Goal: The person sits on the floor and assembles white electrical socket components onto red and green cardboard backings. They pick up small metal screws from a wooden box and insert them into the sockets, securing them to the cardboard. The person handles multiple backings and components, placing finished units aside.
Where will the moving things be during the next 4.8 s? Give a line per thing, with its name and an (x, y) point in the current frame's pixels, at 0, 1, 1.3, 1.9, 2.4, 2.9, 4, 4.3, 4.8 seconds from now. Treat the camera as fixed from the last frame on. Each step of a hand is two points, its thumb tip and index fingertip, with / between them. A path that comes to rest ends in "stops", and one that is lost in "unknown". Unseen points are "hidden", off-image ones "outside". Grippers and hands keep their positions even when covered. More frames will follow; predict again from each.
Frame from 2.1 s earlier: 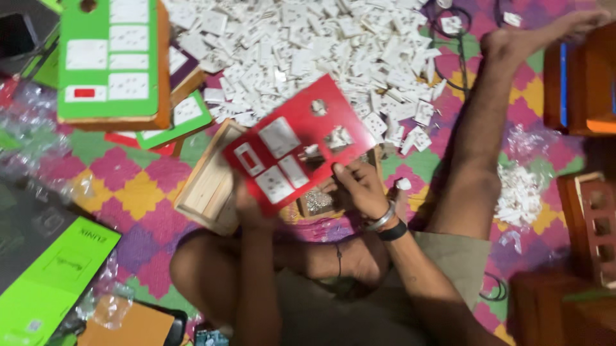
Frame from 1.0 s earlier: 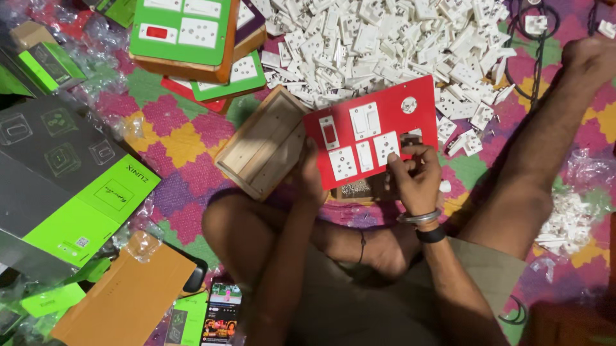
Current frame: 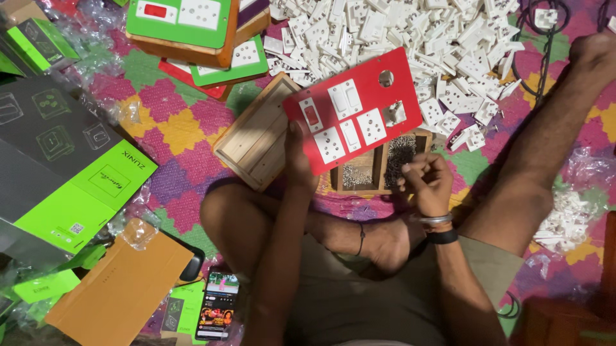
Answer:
red switchboard panel: (353, 110) (367, 118) (355, 109) (346, 108) (355, 115) (352, 115) (370, 125) (369, 119) (365, 112)
white five-pin socket: (372, 126) (385, 134) (375, 125) (365, 123) (373, 130) (371, 128) (386, 141) (382, 136) (381, 129)
left hand: (292, 126)/(308, 108) (308, 130)/(323, 117) (291, 130)/(308, 112) (286, 128)/(298, 111) (299, 129)/(313, 110) (296, 128)/(310, 113) (314, 133)/(327, 120) (313, 123)/(327, 111) (305, 129)/(311, 113)
right hand: (404, 165)/(410, 160) (390, 151)/(392, 150) (395, 151)/(402, 163) (397, 169)/(401, 167) (402, 165)/(405, 167) (399, 169)/(388, 165) (395, 135)/(393, 132) (386, 125)/(386, 124) (401, 117)/(413, 121)

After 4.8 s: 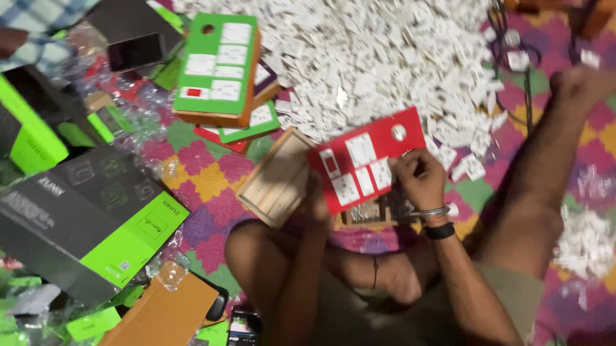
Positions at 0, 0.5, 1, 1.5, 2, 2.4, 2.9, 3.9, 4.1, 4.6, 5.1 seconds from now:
red switchboard panel: (368, 160) (401, 166) (398, 183) (309, 162) (332, 166) (338, 160) (362, 174) (361, 173) (363, 172) (328, 159) (333, 161)
white five-pin socket: (381, 173) (405, 178) (344, 167) (294, 158) (317, 157) (326, 152) (353, 168) (352, 166) (354, 165) (315, 152) (322, 155)
left hand: (315, 178)/(321, 164) (380, 209)/(360, 169) (386, 231)/(389, 186) (281, 200)/(285, 175) (297, 193)/(308, 169) (302, 193)/(315, 180) (339, 215)/(328, 204) (337, 210)/(334, 202) (340, 212)/(329, 203) (294, 197)/(307, 183) (313, 202)/(311, 193)
right hand: (397, 161)/(408, 164) (444, 157)/(444, 141) (399, 131)/(403, 121) (379, 197)/(379, 195) (364, 223)/(369, 216) (374, 212)/(375, 215) (374, 168)/(372, 170) (364, 184)/(367, 175) (364, 187)/(366, 175) (373, 206)/(375, 202) (359, 223)/(359, 218)

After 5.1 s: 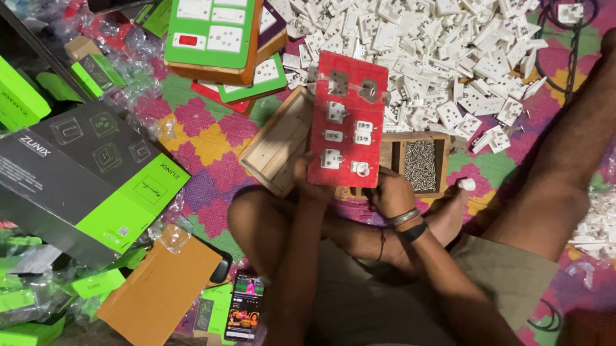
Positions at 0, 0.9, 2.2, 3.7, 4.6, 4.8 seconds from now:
red switchboard panel: (347, 120) (387, 141) (392, 153) (397, 114) (349, 87) (359, 92)
white five-pin socket: (336, 112) (382, 137) hidden (405, 134) (367, 101) (379, 106)
left hand: (324, 164)/(322, 154) (348, 168)/(367, 142) (359, 175)/(383, 148) (330, 141)/(347, 122) (316, 128)/(322, 107) (322, 131)/(330, 113)
right hand: (370, 188)/(372, 183) (384, 129)/(382, 125) (402, 125)/(412, 128) (456, 140)/(485, 106) (460, 39)/(475, 25) (478, 47)/(485, 37)

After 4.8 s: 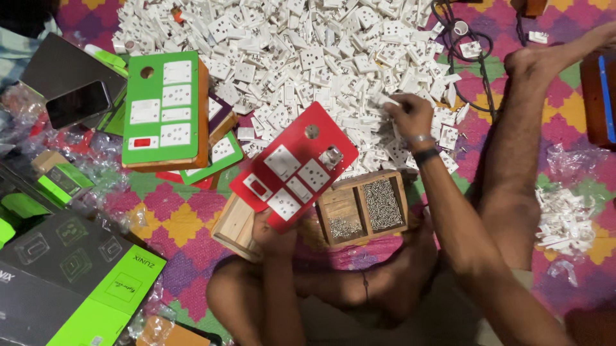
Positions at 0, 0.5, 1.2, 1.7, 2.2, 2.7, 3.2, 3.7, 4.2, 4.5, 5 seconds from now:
red switchboard panel: (294, 167) (332, 177) (310, 181) (283, 173) (306, 177) (316, 183) (304, 183) (311, 174) (319, 177) (323, 182) (325, 184)
white five-pin socket: (314, 175) (350, 191) (329, 191) (299, 178) (324, 186) (335, 196) (322, 197) (330, 181) (336, 188) (341, 194) (344, 198)
white rocker switch: (387, 101) (366, 182) (343, 179) (313, 164) (340, 174) (352, 185) (339, 183) (346, 169) (352, 178) (357, 184) (360, 186)
white rocker switch: hidden hidden hidden (330, 82) (376, 153) (359, 179) (350, 176) (357, 163) (362, 172) (366, 178) (369, 181)
left hand: (267, 209)/(272, 190) (298, 218)/(302, 208) (275, 221)/(282, 203) (254, 213)/(256, 189) (274, 216)/(279, 200) (280, 218)/(289, 203) (282, 209)/(291, 189) (274, 207)/(284, 187) (284, 212)/(291, 198) (287, 216)/(294, 202) (290, 218)/(295, 205)
right hand: (384, 109)/(388, 99) (377, 192)/(376, 180) (355, 177)/(357, 169) (331, 95)/(334, 82) (385, 166)/(386, 155) (367, 188)/(370, 185) (371, 228)/(369, 223) (380, 215)/(375, 210) (379, 206)/(376, 202) (382, 195)/(376, 190) (377, 194)/(383, 187)

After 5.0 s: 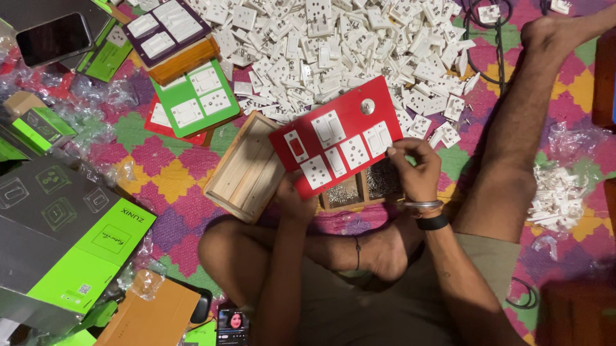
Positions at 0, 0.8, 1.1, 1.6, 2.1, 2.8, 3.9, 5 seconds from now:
red switchboard panel: (336, 136) (324, 127) (325, 130) (326, 130) (331, 131) (339, 138) (335, 135) (353, 146)
white five-pin socket: (354, 153) (341, 141) (343, 143) (343, 142) (348, 144) (355, 151) (351, 144) (369, 161)
white rocker switch: (372, 141) (359, 130) (360, 132) (360, 133) (365, 135) (373, 142) (367, 136) (387, 154)
white rocker switch: (383, 136) (369, 123) (370, 126) (369, 127) (375, 130) (382, 137) (378, 131) (398, 150)
left hand: (296, 170)/(302, 157) (285, 163)/(294, 149) (288, 164)/(293, 151) (304, 170)/(296, 161) (308, 172)/(301, 162) (309, 174)/(310, 164) (296, 163)/(302, 151) (310, 171)/(318, 158)
right hand: (392, 150)/(400, 143) (375, 177)/(377, 168) (372, 179)/(374, 168) (381, 170)/(382, 172) (379, 168)/(379, 163) (380, 157)/(379, 154) (377, 173)/(379, 171) (411, 145)/(408, 140)

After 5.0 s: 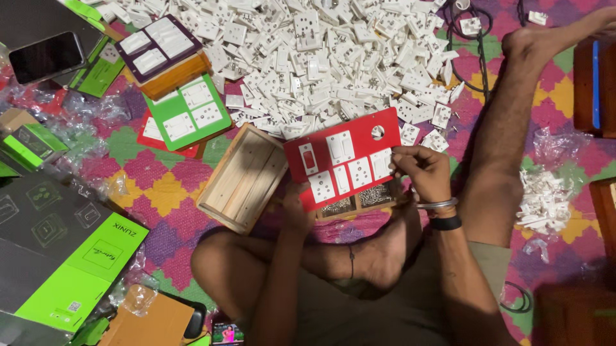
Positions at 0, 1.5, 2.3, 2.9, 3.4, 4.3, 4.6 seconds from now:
red switchboard panel: (344, 159) (348, 159) (350, 162) (312, 142) (309, 143) (340, 158) (344, 157)
white five-pin socket: (360, 173) (362, 176) (363, 175) (328, 152) (326, 150) (357, 170) (359, 171)
white rocker switch: (377, 165) (381, 170) (381, 170) (345, 141) (341, 139) (372, 164) (373, 164)
white rocker switch: (388, 161) (392, 167) (392, 165) (355, 135) (352, 133) (382, 157) (382, 157)
left hand: (303, 185)/(310, 172) (307, 186)/(310, 175) (316, 195)/(309, 182) (275, 172)/(283, 157) (273, 172)/(281, 158) (312, 193)/(309, 180) (315, 196)/(313, 180)
right hand: (399, 157)/(397, 151) (396, 155)/(395, 145) (394, 156)/(396, 146) (365, 186)/(365, 176) (369, 179)/(364, 172) (381, 158)/(380, 155) (380, 158)/(382, 154)

